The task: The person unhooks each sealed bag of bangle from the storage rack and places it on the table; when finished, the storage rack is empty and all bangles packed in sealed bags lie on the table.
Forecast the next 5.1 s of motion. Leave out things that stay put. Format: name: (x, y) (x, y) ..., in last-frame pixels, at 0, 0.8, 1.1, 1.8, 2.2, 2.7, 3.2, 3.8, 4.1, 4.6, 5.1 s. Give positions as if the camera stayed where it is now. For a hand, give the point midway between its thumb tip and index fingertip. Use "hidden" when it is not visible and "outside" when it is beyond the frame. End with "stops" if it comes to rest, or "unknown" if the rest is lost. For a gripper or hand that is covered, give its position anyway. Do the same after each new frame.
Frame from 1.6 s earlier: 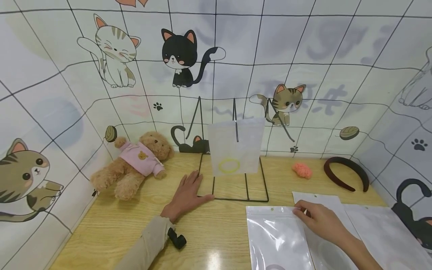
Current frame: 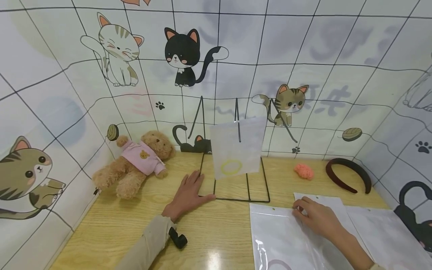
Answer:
sealed bag with yellow bangle: (238, 148) (238, 148) (238, 148) (236, 150) (238, 152) (240, 155) (242, 161) (242, 172) (240, 183) (230, 199) (223, 204)
right hand: (295, 213) (284, 181) (271, 153) (262, 123) (262, 128) (263, 133) (268, 141) (269, 151) (267, 165) (257, 177) (250, 179)

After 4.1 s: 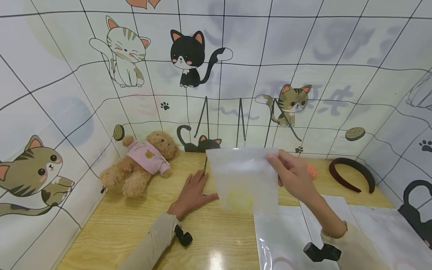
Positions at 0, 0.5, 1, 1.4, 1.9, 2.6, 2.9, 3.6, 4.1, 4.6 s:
sealed bag with yellow bangle: (245, 181) (236, 197) (228, 202) (228, 214) (230, 232) (226, 240) stops
right hand: (271, 163) (261, 175) (254, 177) (253, 187) (256, 202) (253, 216) (254, 219) (250, 214) (259, 200) unknown

